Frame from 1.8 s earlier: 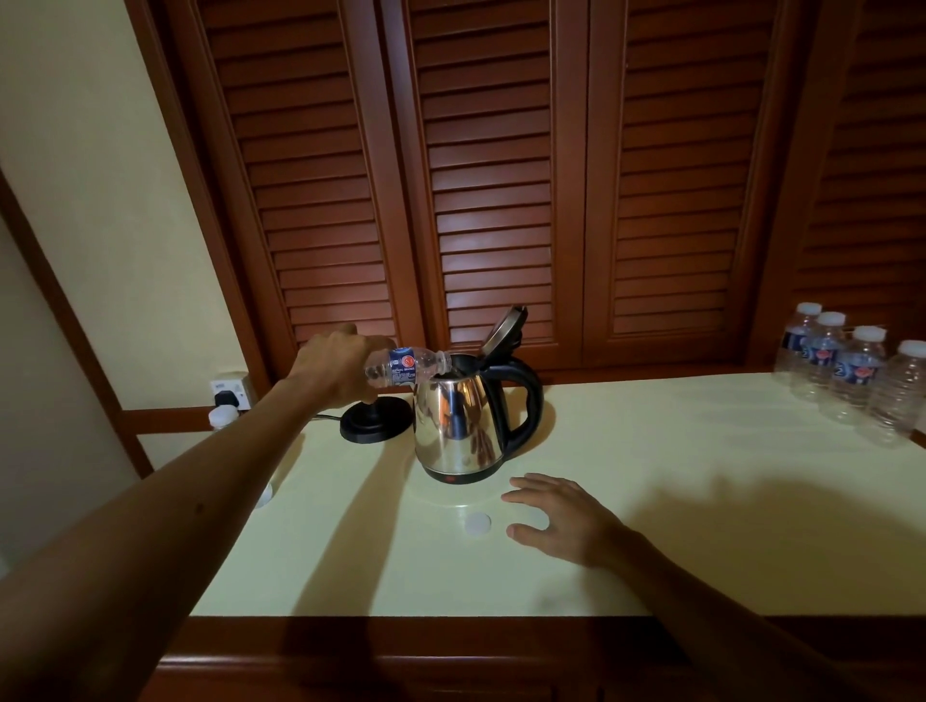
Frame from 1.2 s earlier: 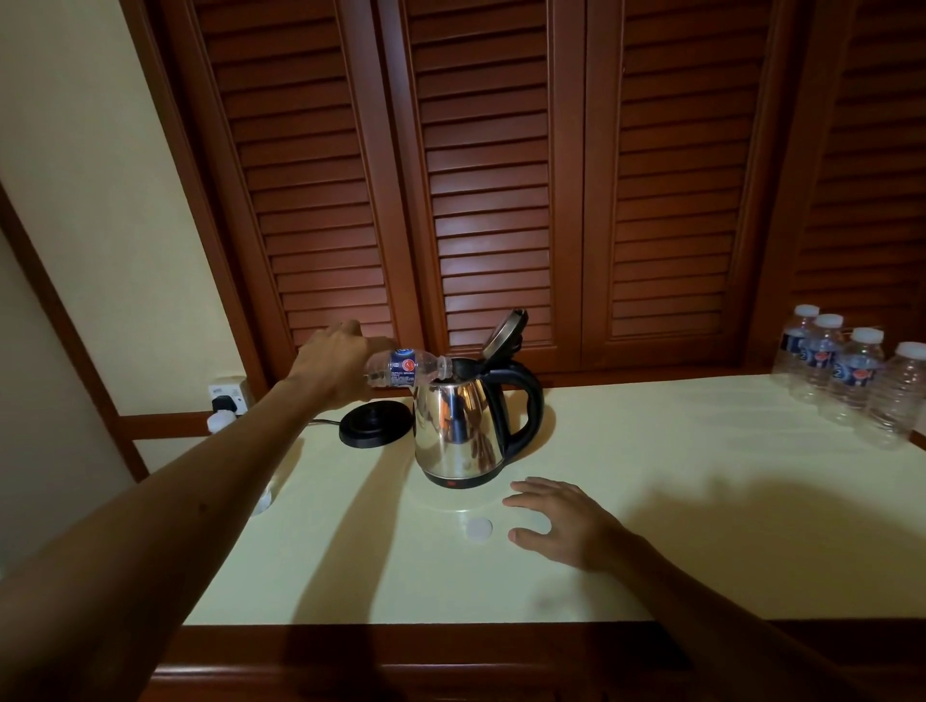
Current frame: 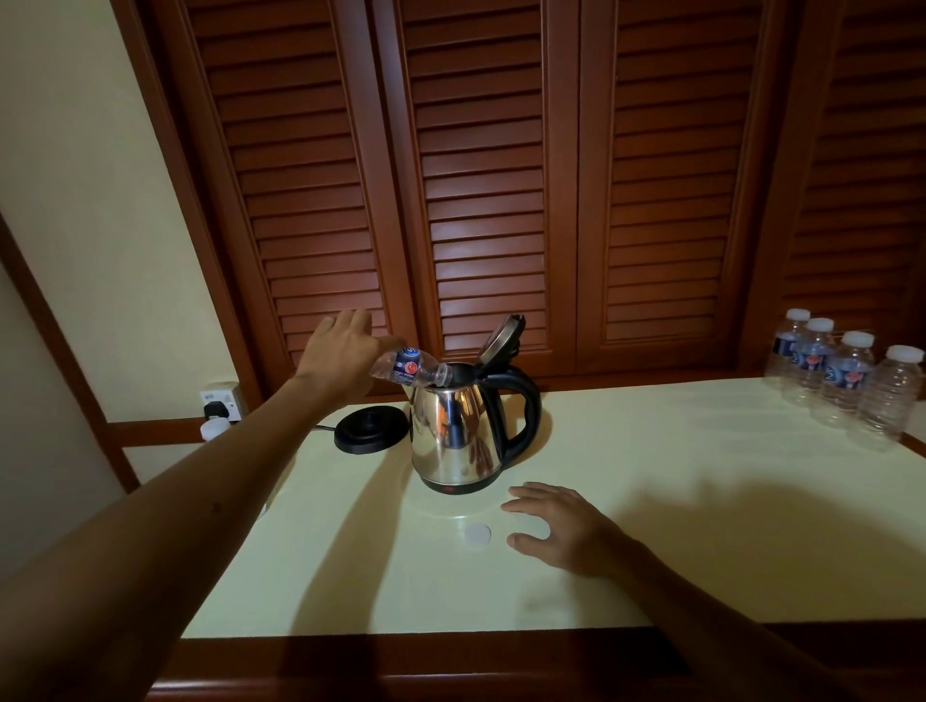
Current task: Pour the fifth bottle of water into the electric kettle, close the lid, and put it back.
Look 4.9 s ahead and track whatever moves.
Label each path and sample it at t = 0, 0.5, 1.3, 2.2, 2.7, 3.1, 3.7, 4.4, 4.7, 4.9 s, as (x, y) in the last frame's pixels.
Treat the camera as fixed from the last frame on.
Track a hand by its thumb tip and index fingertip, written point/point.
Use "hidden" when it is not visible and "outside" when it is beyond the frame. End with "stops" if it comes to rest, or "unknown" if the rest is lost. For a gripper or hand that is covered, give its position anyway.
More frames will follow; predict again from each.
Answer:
clear plastic water bottle with blue label: (398, 365) (405, 361) (397, 392) (400, 506) (401, 506) (402, 507) (402, 504) (519, 473) (654, 472) (734, 454)
white bottle cap: (477, 534) (477, 534) (477, 534) (411, 433) (390, 450) (388, 450) (390, 446) (513, 429) (655, 419) (739, 402)
left hand: (383, 369)/(407, 325) (389, 364)/(416, 325) (394, 429)/(383, 382) (425, 539)/(398, 486) (424, 539)/(399, 484) (424, 540)/(397, 483) (423, 536)/(400, 484) (437, 549)/(435, 532) (544, 534)/(551, 530) (635, 503)/(631, 500)
right hand: (511, 536)/(504, 500) (511, 536)/(503, 500) (508, 537)/(501, 501) (414, 438)/(395, 416) (375, 457)/(401, 451) (378, 461)/(390, 450) (366, 454)/(397, 445) (497, 481)/(511, 439) (628, 486)/(653, 432) (714, 468)/(731, 435)

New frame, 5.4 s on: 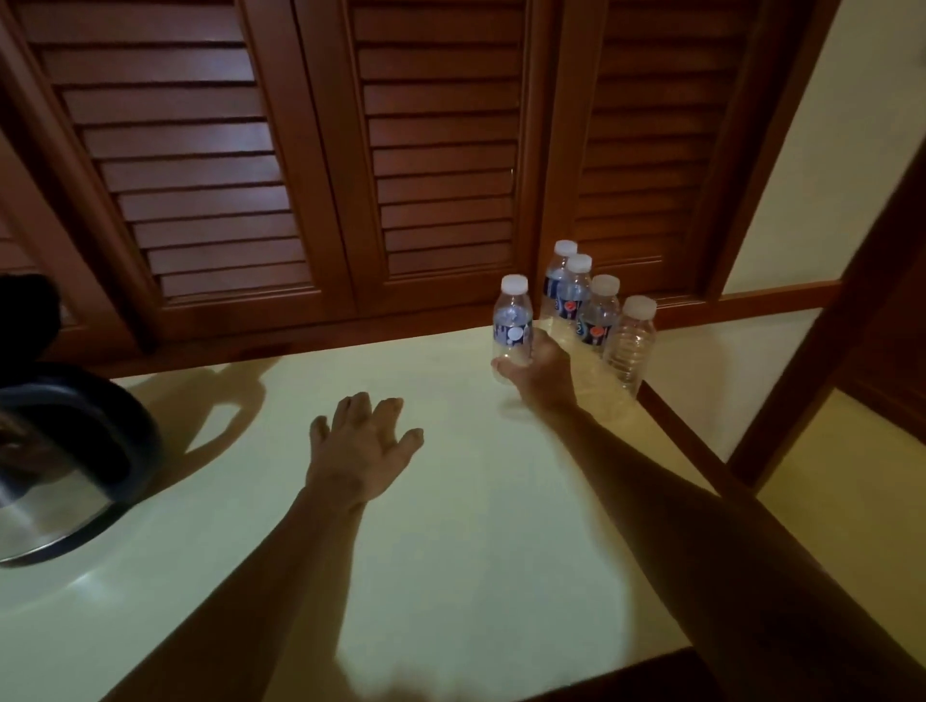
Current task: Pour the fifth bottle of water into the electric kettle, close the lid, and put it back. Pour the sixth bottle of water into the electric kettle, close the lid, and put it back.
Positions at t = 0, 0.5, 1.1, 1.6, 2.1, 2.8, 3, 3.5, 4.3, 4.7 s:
clear plastic water bottle with blue label: (512, 331) (509, 301) stops
white bottle cap: (514, 284) (510, 255) stops
left hand: (416, 428)/(398, 399) (415, 426)/(397, 395) (415, 427)/(397, 400) (312, 533)/(320, 492) outside outside outside outside outside outside
right hand: (491, 361)/(514, 339) (491, 340)/(512, 321) (489, 375)/(523, 346) (360, 486)/(376, 456) outside outside outside outside outside outside

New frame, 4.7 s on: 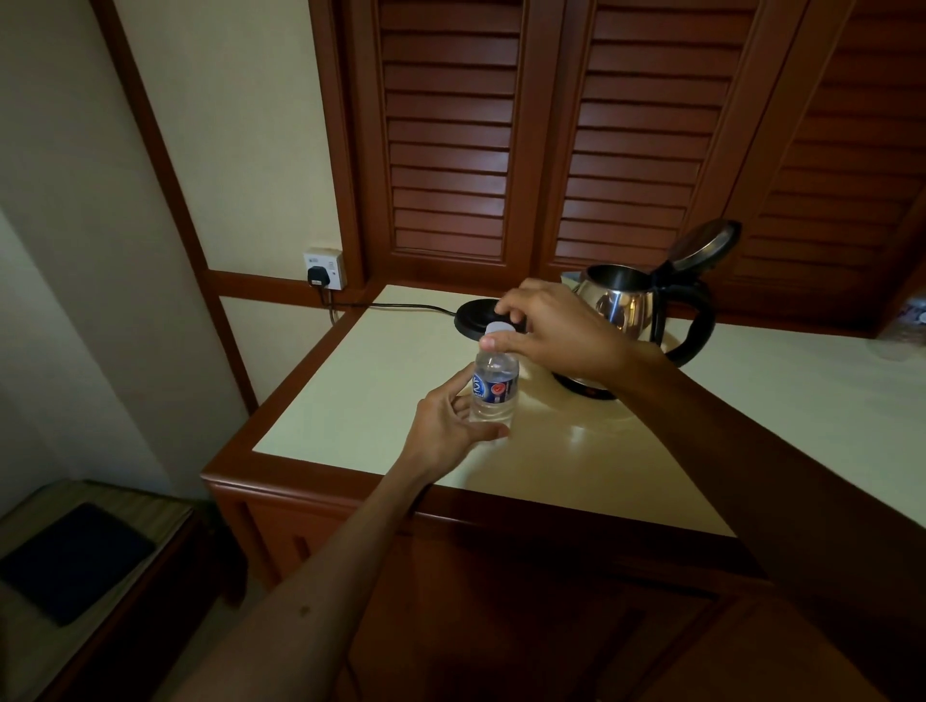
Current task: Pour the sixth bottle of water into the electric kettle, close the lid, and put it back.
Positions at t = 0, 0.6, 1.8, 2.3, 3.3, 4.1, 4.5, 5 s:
clear plastic water bottle with blue label: (495, 389) (494, 387) (489, 386) (487, 383) (533, 275) (543, 271) (545, 269) (548, 266)
white bottle cap: (499, 333) (498, 331) (581, 420) (574, 421) (561, 424) stops
left hand: (507, 434)/(489, 365) (505, 430)/(491, 361) (503, 425)/(484, 361) (506, 419)/(484, 362) (532, 310)/(523, 267) (527, 291)/(536, 245) (529, 289)/(536, 247) (536, 279)/(552, 232)
right hand: (482, 340)/(496, 320) (513, 337)/(487, 341) (557, 426)/(554, 399) (623, 436)/(625, 406) stops

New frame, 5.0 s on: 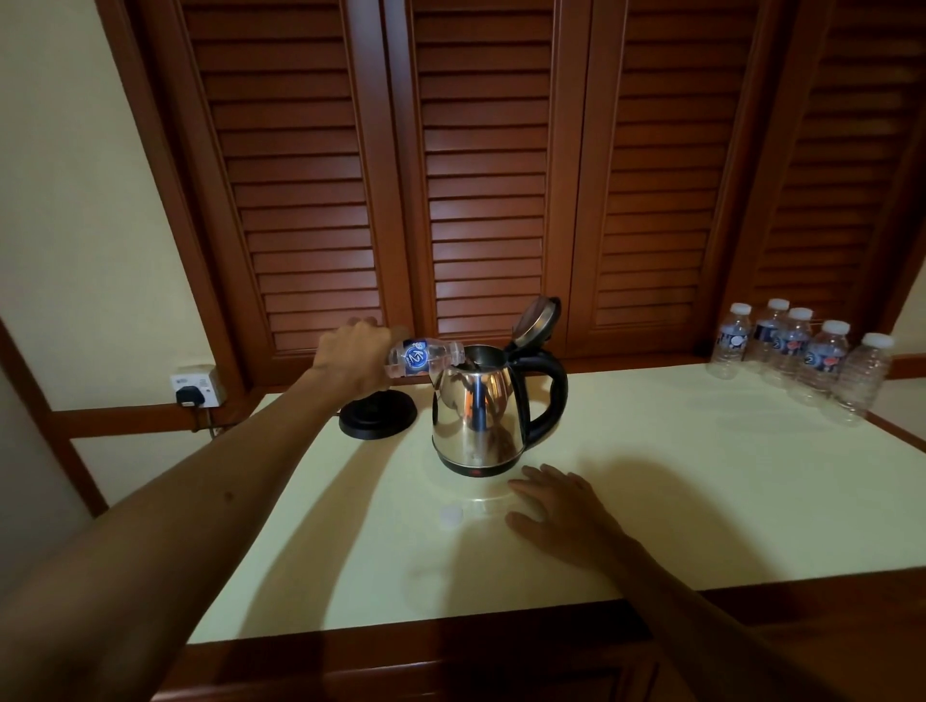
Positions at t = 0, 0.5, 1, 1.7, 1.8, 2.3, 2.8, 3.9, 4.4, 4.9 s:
clear plastic water bottle with blue label: (408, 359) (411, 355) (410, 353) (417, 344) (420, 342) (429, 336) (430, 349) (372, 487) stops
white bottle cap: (450, 515) (450, 515) (450, 515) (450, 515) (450, 515) (450, 515) (450, 515) hidden (369, 404) (360, 434)
left hand: (396, 376)/(404, 329) (399, 370)/(407, 325) (395, 365)/(407, 323) (399, 354)/(418, 313) (404, 352)/(421, 311) (416, 342)/(434, 301) (415, 365)/(419, 325) (394, 520)/(360, 472) stops
right hand: (510, 510)/(511, 475) (509, 510)/(511, 476) (510, 509)/(511, 475) (510, 510)/(511, 475) (510, 509)/(511, 474) (510, 510)/(511, 475) (511, 509)/(512, 474) (434, 514)/(437, 492) (369, 405)/(352, 390) (351, 438)/(362, 437)

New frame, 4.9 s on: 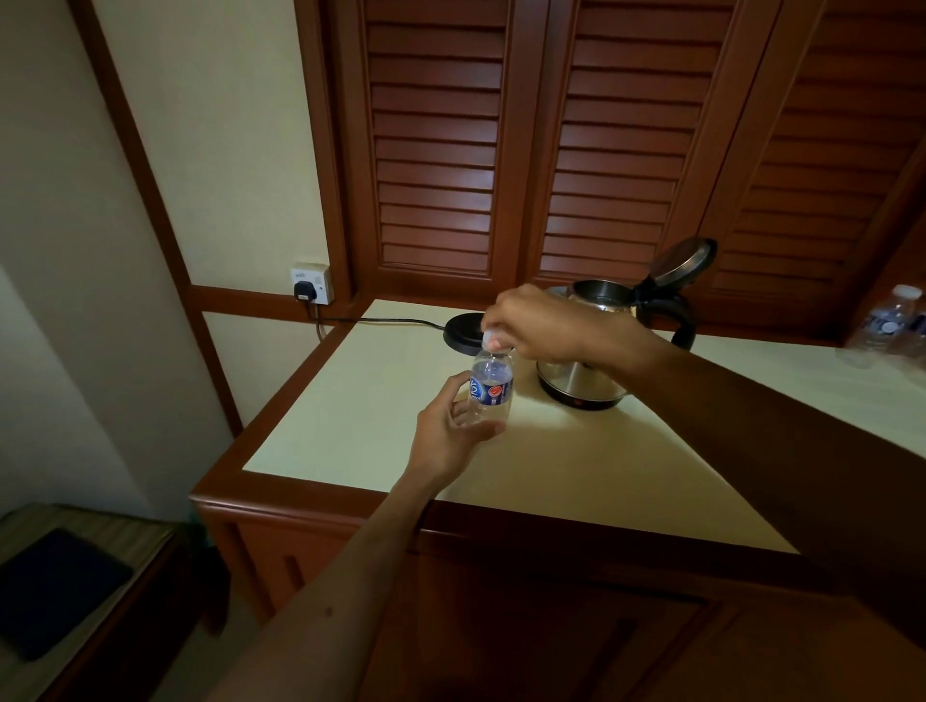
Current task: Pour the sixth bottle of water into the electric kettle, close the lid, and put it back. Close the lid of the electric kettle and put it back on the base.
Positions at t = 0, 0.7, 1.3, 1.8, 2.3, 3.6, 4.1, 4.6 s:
clear plastic water bottle with blue label: (491, 391) (488, 391) (493, 388) (581, 394) (824, 410) (908, 348) stops
white bottle cap: (493, 340) (486, 340) (500, 338) (590, 346) (843, 363) outside stops
left hand: (504, 422)/(482, 375) (502, 418)/(480, 371) (507, 415)/(482, 369) (505, 441)/(496, 448) (713, 441)/(699, 448) (818, 397)/(778, 377) (802, 414)/(784, 407) (617, 399)/(607, 412)
right hand: (488, 341)/(494, 343) (468, 333)/(509, 341) (475, 358)/(492, 340) (563, 387)/(580, 345) (804, 412)/(822, 368) (885, 381)/(915, 367) (873, 428)/(870, 409) (705, 344)/(705, 326)

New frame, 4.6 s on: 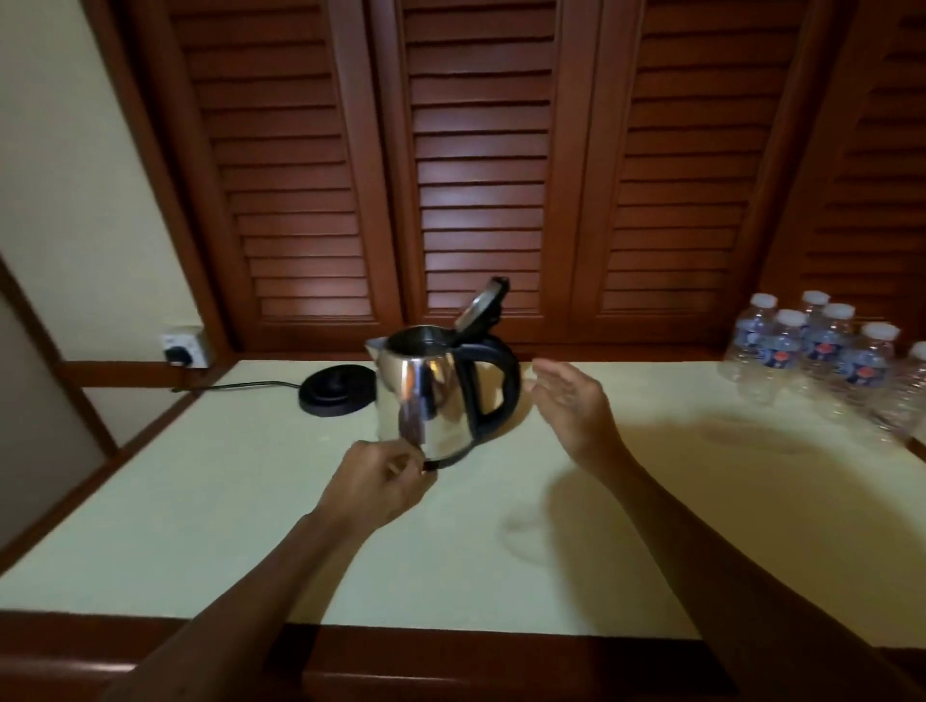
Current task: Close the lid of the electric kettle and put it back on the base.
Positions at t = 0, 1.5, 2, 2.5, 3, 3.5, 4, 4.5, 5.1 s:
steel electric kettle with black lid and handle: (427, 398) (421, 395) (346, 332) (314, 328) (320, 336) (324, 337) (324, 338) (328, 338) (332, 345)
left hand: (429, 462)/(424, 477) (413, 411)/(391, 358) (332, 340)/(314, 295) (296, 336)/(281, 295) (302, 339)/(292, 307) (311, 341)/(295, 311) (311, 341)/(295, 310) (315, 344)/(292, 306) (316, 352)/(294, 310)
right hand: (524, 388)/(529, 367) (486, 351)/(481, 343) (406, 290)/(397, 270) (364, 288)/(357, 276) (365, 297)/(353, 284) (373, 301)/(359, 286) (375, 301)/(363, 285) (380, 302)/(377, 288) (381, 309)/(376, 293)

